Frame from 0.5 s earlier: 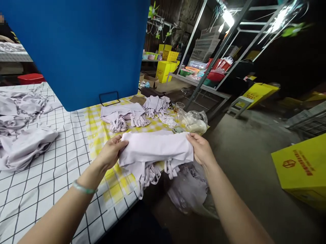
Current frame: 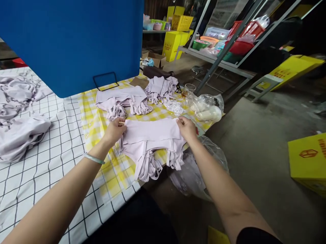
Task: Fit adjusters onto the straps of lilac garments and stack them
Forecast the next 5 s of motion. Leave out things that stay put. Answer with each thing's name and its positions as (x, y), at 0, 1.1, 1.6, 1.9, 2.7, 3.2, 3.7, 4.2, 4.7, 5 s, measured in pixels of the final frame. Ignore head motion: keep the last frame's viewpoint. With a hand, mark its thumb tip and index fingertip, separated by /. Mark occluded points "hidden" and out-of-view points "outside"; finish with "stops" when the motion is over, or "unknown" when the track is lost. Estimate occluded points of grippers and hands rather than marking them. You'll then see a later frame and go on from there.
lilac strappy garment: (152, 134) (152, 142) stops
lilac strappy garment: (21, 136) (2, 148) outside (58, 226) (78, 214) (66, 235) (61, 222) (65, 227) (67, 221) (88, 204)
left hand: (127, 127)/(126, 121) (29, 194)/(28, 177) outside outside/(11, 228) (74, 177)/(72, 180) (35, 220)/(34, 210) outside/(2, 235) outside/(49, 243) (50, 240)/(26, 227) (73, 223)/(57, 203)
right hand: (176, 119)/(177, 119) (27, 152)/(15, 150) outside (90, 166)/(93, 160) (82, 175)/(85, 168) (99, 172)/(105, 160) (105, 175)/(102, 177) (104, 207)/(106, 205) (90, 188)/(93, 188) (114, 189)/(114, 179)

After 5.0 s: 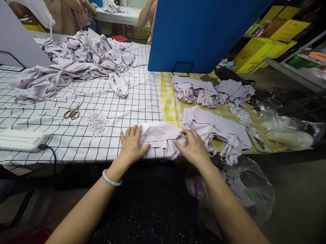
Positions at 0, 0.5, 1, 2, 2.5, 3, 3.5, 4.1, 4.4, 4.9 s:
lilac strappy garment: (159, 138) (160, 136) (177, 131) (146, 139) (145, 138) (148, 136) (146, 133) (148, 134) (147, 133) (145, 132)
left hand: (148, 142)/(143, 126) (152, 137)/(148, 122) (123, 128)/(131, 120) (112, 145)/(114, 136) (120, 123)/(119, 125) (123, 136)/(128, 125) (167, 150)/(178, 146) (175, 158)/(180, 156) (176, 159)/(180, 158) (175, 136)/(173, 139)
right hand: (179, 139)/(181, 133) (169, 129)/(169, 127) (221, 123)/(216, 125) (178, 140)/(173, 131) (171, 124)/(173, 124) (172, 128)/(172, 120) (172, 163)/(167, 164) (214, 165)/(202, 160) (197, 126)/(191, 128) (176, 140)/(170, 135)

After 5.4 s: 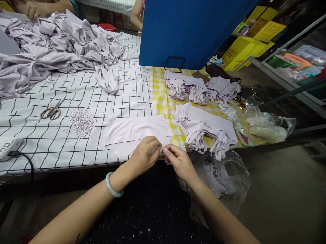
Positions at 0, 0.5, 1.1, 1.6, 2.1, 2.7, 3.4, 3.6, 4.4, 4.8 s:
lilac strappy garment: (137, 133) (136, 131) (134, 131) (135, 131) (144, 136) (137, 141) (127, 142) (129, 143) (136, 139) (136, 138)
left hand: (158, 147)/(161, 149) (150, 133)/(153, 135) (150, 132)/(152, 134) (153, 131)/(159, 130) (146, 126)/(150, 121) (110, 165)/(121, 161) (123, 163)/(124, 152) (125, 158)/(126, 157) stops
right hand: (163, 149)/(161, 155) (155, 136)/(154, 138) (154, 133)/(153, 135) (160, 142)/(159, 143) (168, 168)/(166, 164) (121, 190)/(122, 198) (135, 154)/(130, 143) (143, 135)/(142, 132) (147, 123)/(150, 121) (126, 144)/(128, 147)

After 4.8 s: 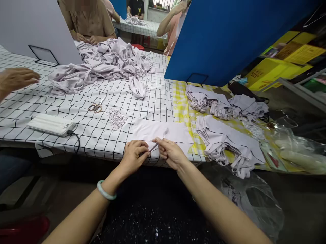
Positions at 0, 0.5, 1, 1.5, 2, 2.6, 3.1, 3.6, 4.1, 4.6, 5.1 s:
left hand: (148, 152)/(150, 153) (147, 151)/(148, 154) (152, 148)/(154, 151) (152, 154)/(152, 157) (149, 136)/(151, 139) (150, 135)/(151, 137) (150, 136)/(151, 138) (149, 136)/(151, 138) (150, 139)/(154, 129) (140, 123)/(140, 118) (140, 122)/(138, 120)
right hand: (156, 137)/(154, 142) (173, 115)/(168, 118) (152, 151)/(149, 158) (152, 157)/(151, 163) (154, 139)/(153, 142) (154, 135)/(153, 138) (156, 136)/(154, 138) (152, 138)/(151, 140) (155, 164)/(152, 165) (189, 127)/(190, 129) (187, 125)/(190, 124)

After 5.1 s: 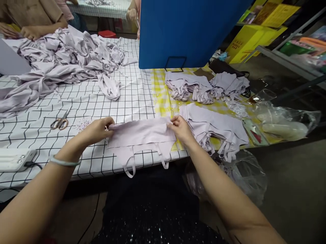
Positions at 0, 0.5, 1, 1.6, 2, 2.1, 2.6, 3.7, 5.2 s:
lilac strappy garment: (142, 136) (218, 148) (220, 117) (211, 118) (215, 123) stops
lilac strappy garment: (108, 86) (108, 86) (108, 86) (108, 86) (108, 86) (108, 86) (108, 86) (108, 86) (138, 130)
left hand: (114, 133)/(111, 131) (181, 126)/(176, 122) (204, 104)/(198, 103) (189, 104)/(191, 100) (239, 122)/(237, 118) (239, 125)/(236, 120) (238, 128)/(234, 120) (152, 97)/(151, 90) (119, 141)/(117, 146)
right hand: (166, 124)/(170, 121) (292, 144)/(295, 134) (257, 116)/(257, 112) (244, 123)/(245, 117) (242, 151)/(241, 149) (239, 153)/(238, 151) (242, 162)/(241, 160) (160, 119)/(158, 116) (118, 153)/(120, 143)

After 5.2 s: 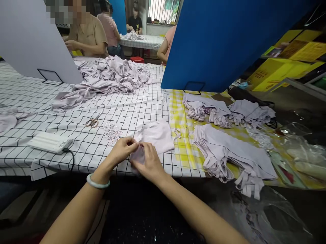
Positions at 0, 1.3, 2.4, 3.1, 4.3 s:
lilac strappy garment: (154, 139) (141, 160) (159, 137) (156, 152) (157, 153)
left hand: (139, 144)/(136, 149) (130, 168)/(143, 153) (162, 159)/(160, 147) (137, 167)/(134, 166) (133, 136)/(133, 137)
right hand: (136, 155)/(139, 147) (145, 176)/(144, 178) (183, 143)/(180, 143) (192, 157)/(187, 153) (185, 137)/(186, 138)

